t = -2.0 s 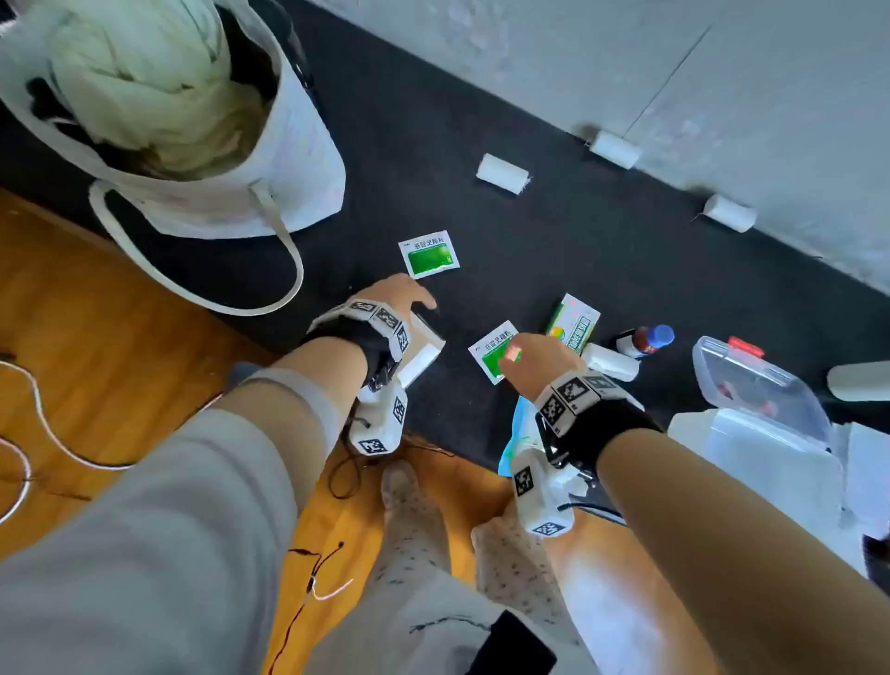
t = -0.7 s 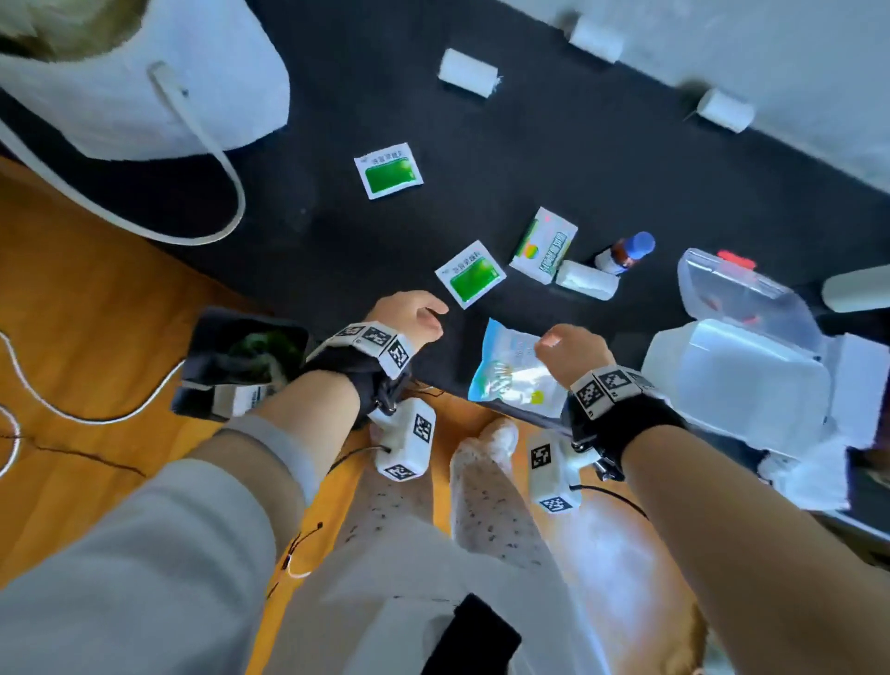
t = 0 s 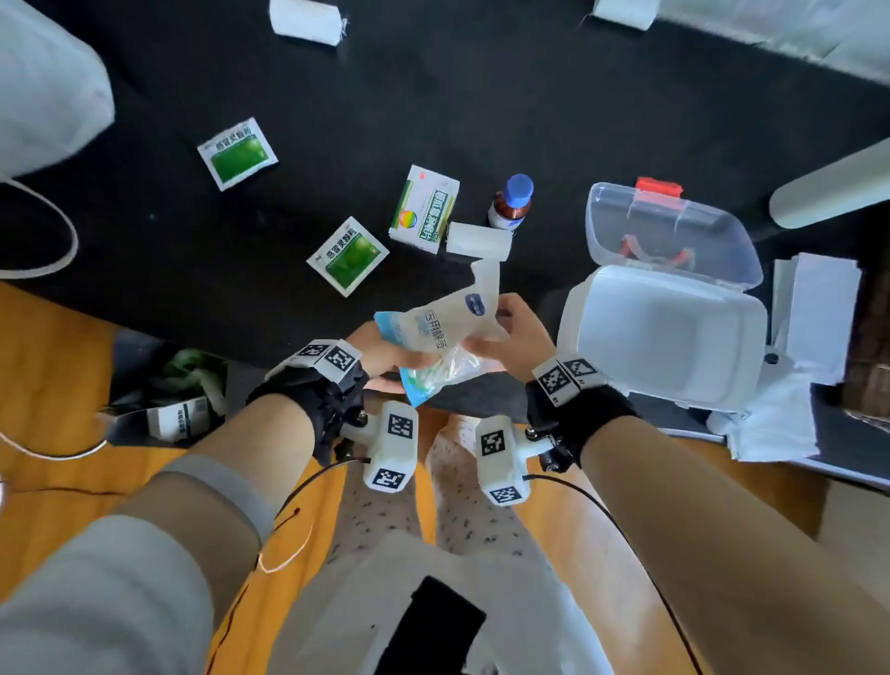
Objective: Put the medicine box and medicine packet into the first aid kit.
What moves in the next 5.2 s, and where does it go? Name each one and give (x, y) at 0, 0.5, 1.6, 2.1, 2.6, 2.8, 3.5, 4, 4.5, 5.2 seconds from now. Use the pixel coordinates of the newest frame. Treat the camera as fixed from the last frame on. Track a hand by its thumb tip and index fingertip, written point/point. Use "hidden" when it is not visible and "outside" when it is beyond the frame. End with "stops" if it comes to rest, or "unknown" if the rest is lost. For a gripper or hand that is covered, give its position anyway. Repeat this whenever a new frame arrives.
white and blue plastic pouch: (442, 334) (656, 286) (570, 336) (565, 332) (580, 341) (589, 343) stops
brown bottle with blue cap: (510, 203) (510, 203) (510, 203) (515, 201) (583, 135) (653, 213) (634, 337) (621, 331) (633, 327) (633, 327)
white bandage roll: (478, 242) (478, 242) (478, 242) (478, 242) (478, 242) (478, 242) (478, 242) (478, 242) (478, 242) (450, 272)
left hand: (430, 362)/(425, 344) (476, 315)/(490, 286) (538, 332)/(529, 319) (523, 204)/(533, 170) (576, 119)/(589, 82) (651, 198)/(679, 168) (559, 282)/(561, 241) (540, 333)/(535, 303) (548, 320)/(540, 315) (353, 251)/(323, 224)
right hand: (463, 343)/(481, 313) (699, 308)/(697, 300) (604, 336)/(592, 325) (602, 336)/(586, 324) (592, 353)/(592, 329) (605, 339)/(620, 318) (619, 349)/(629, 314) (623, 348)/(617, 315) (657, 312)/(663, 257) (449, 292)/(451, 247)

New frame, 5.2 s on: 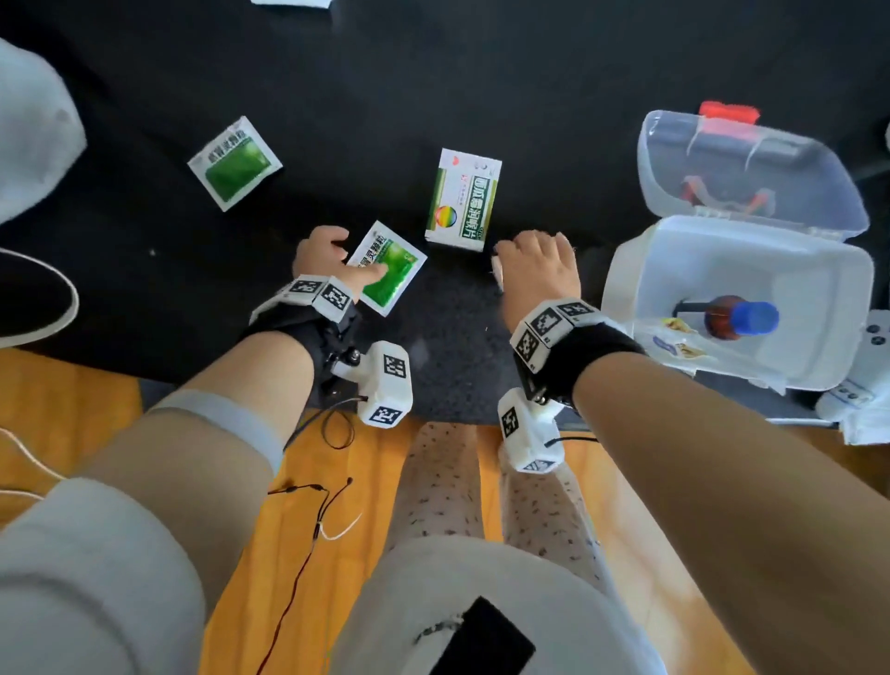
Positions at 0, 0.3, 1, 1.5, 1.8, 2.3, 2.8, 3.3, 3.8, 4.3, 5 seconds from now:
green and white medicine packet: (387, 267) (399, 264) (349, 241) (393, 274) (402, 300) (476, 304) (487, 322) (550, 269) (659, 294) (657, 301) (799, 275)
green and white medicine packet: (234, 163) (234, 163) (299, 196) (386, 262) (390, 273) (481, 301) (492, 320) (554, 270) (659, 295) (655, 302) (792, 278)
white and green medicine box: (463, 200) (463, 200) (462, 193) (496, 270) (507, 268) (496, 264) (492, 282) (581, 221) (822, 246) (751, 281) (787, 288)
white bandage roll: (499, 271) (507, 274) (450, 217) (508, 270) (530, 275) (531, 283) (534, 301) (638, 244) outside (789, 278) outside
left hand: (386, 265)/(345, 236) (409, 285)/(378, 269) (355, 245)/(316, 235) (392, 279)/(371, 262) (397, 307)/(364, 263) (476, 302)/(475, 296) (488, 314)/(497, 304) (550, 254)/(578, 235) (661, 287)/(666, 291) (660, 292)/(661, 296) (770, 258)/(800, 257)
right hand: (502, 297)/(499, 243) (502, 291)/(510, 252) (449, 232)/(452, 181) (486, 287)/(507, 238) (486, 294)/(550, 251) (495, 309)/(538, 268) (509, 311)/(522, 322) (581, 278)/(586, 273) (860, 288)/outside (838, 294)/(807, 266) outside

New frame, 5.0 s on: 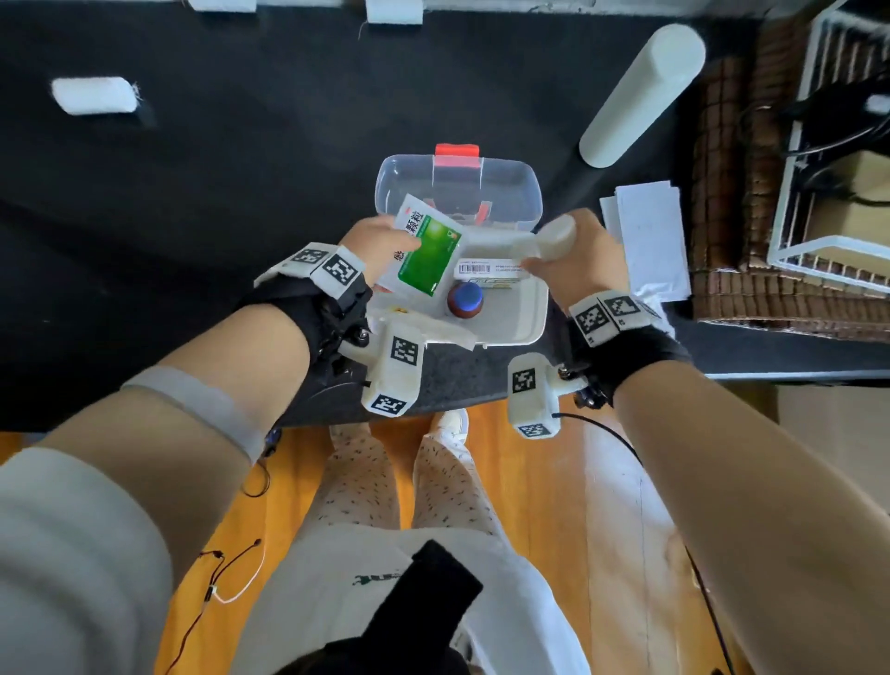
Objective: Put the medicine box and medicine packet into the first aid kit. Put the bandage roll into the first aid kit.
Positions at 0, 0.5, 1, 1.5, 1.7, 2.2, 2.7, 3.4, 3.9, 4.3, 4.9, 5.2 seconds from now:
green and white medicine packet: (424, 252) (511, 300) (516, 301) (519, 294) (509, 313) hidden hidden hidden hidden hidden hidden hidden
green and white medicine packet: (427, 255) (511, 302) (515, 303) (519, 296) (512, 316) hidden hidden hidden hidden hidden hidden hidden
white bandage roll: (555, 237) (606, 286) (596, 283) (584, 288) (574, 268) (440, 223) (398, 257) stops
white bandage roll: (95, 96) (95, 96) (95, 96) (95, 96) (95, 96) (95, 96) (95, 96) (95, 96) (137, 119) (148, 135) (175, 192) (206, 251)
white bandage roll: (222, 4) (222, 4) (222, 4) (222, 4) (222, 4) (222, 4) (222, 4) (222, 4) (222, 4) (209, 3) (278, 121) (292, 196)
left hand: (420, 244)/(416, 239) (502, 300)/(499, 291) (515, 295)/(515, 288) (529, 303)/(527, 289) (472, 262)/(492, 248) (379, 282)/(370, 282) (380, 281)/(365, 280) (119, 111)/(116, 93) (124, 123)/(124, 98) (137, 138)/(132, 111) (173, 201)/(163, 182) (209, 253)/(197, 233)
right hand: (530, 258)/(555, 227) (568, 291)/(607, 271) (558, 289)/(599, 267) (549, 299)/(586, 273) (544, 280)/(577, 258) (408, 227)/(442, 218) (390, 280)/(397, 279) (277, 108)/(275, 131) (207, 61)/(215, 17) (226, 30)/outside (255, 172)/(247, 167) (256, 235)/(269, 222)

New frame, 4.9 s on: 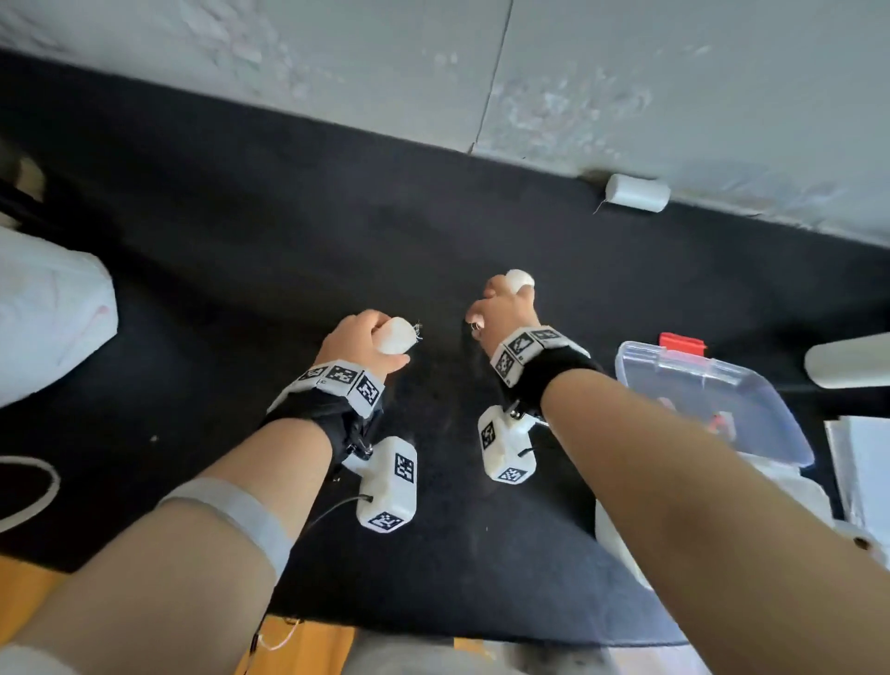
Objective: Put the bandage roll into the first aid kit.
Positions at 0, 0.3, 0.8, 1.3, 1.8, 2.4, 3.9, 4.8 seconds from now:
white bandage roll: (395, 337) (418, 410) (405, 440) (659, 450) (703, 498) (692, 491) (718, 516) (650, 515)
white bandage roll: (516, 284) (520, 367) (515, 401) (726, 405) (788, 501) (741, 486) hidden (698, 485)
left hand: (407, 357)/(390, 327) (440, 427)/(418, 393) (431, 457)/(407, 420) (687, 468)/(689, 411) (737, 532)/(720, 479) (718, 519)/(710, 471) (673, 527)/(659, 469) (632, 523)/(646, 526)
right hand: (484, 332)/(468, 320) (480, 405)/(488, 388) (520, 423)/(508, 405) (702, 403)/(712, 395) (773, 512)/(775, 476) (736, 504)/(733, 464) (711, 536)/(718, 501) (653, 517)/(663, 490)

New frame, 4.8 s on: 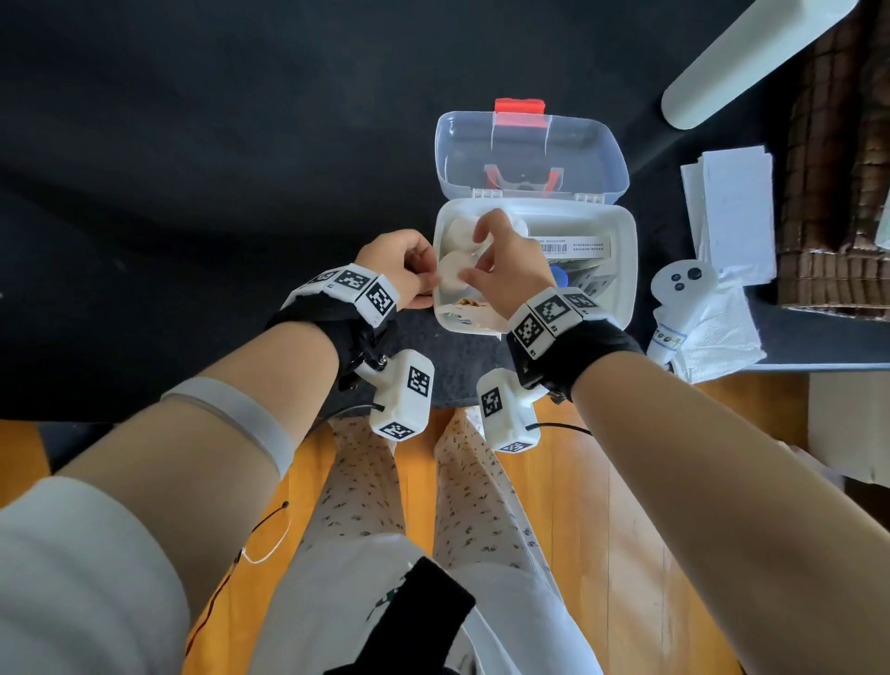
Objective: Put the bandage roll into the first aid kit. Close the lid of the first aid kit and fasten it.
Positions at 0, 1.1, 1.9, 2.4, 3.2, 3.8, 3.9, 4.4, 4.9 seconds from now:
white bandage roll: outside outside (472, 2) (516, 144) (506, 272) (515, 260) stops
white first aid kit with clear lid: (534, 225) (534, 225) (534, 225) (534, 225) (534, 225) (534, 225) (534, 225) (531, 190) (536, 175)
left hand: (436, 276)/(435, 269) (381, 109)/(320, 52) (304, 71)/(258, 49) (454, 226)/(423, 224) (448, 292)/(447, 256) (451, 293)/(448, 253) (462, 270)/(438, 219) (498, 157)/(419, 134) (427, 43)/(423, 69)
right hand: (462, 270)/(472, 244) outside (473, 41)/(489, 24) (504, 160)/(520, 148) (483, 287)/(506, 242) (552, 214)/(554, 212) (604, 186)/(610, 177) (618, 141)/(635, 144) (714, 89)/(652, 106)

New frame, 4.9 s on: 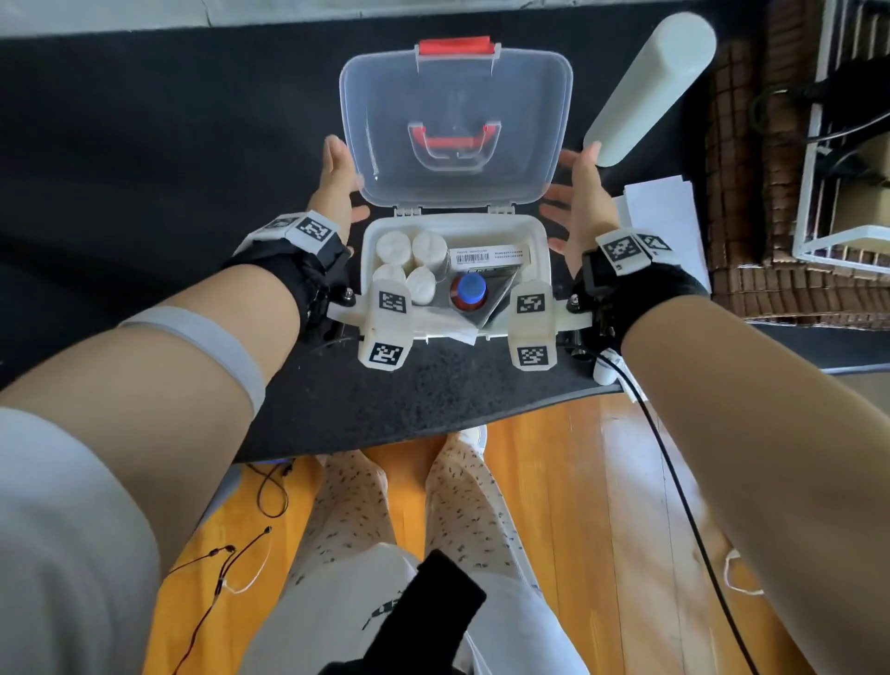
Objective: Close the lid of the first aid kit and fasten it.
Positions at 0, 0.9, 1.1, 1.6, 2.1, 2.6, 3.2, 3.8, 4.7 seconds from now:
white and blue plastic pouch: (448, 326) (448, 326) (448, 326) (448, 326) (431, 336) (424, 312) stops
white first aid kit with clear lid: (455, 223) (461, 278) (459, 282) (458, 279) (464, 275) (459, 278) (458, 274) (451, 258) (450, 252)
left hand: (330, 130)/(344, 145) (357, 227)/(366, 261) (388, 280)/(385, 289) (381, 281)/(371, 268) (382, 263)/(361, 257) (389, 312)/(370, 279) (399, 309)/(378, 311) (382, 296)/(378, 255) (386, 291)/(372, 253)
right hand: (590, 140)/(551, 155) (551, 222)/(551, 247) (526, 285)/(546, 267) (556, 251)/(564, 247) (479, 372)/(453, 349) (487, 344)/(481, 352) (509, 282)/(525, 279) (470, 328)/(556, 253) (471, 321)/(552, 240)

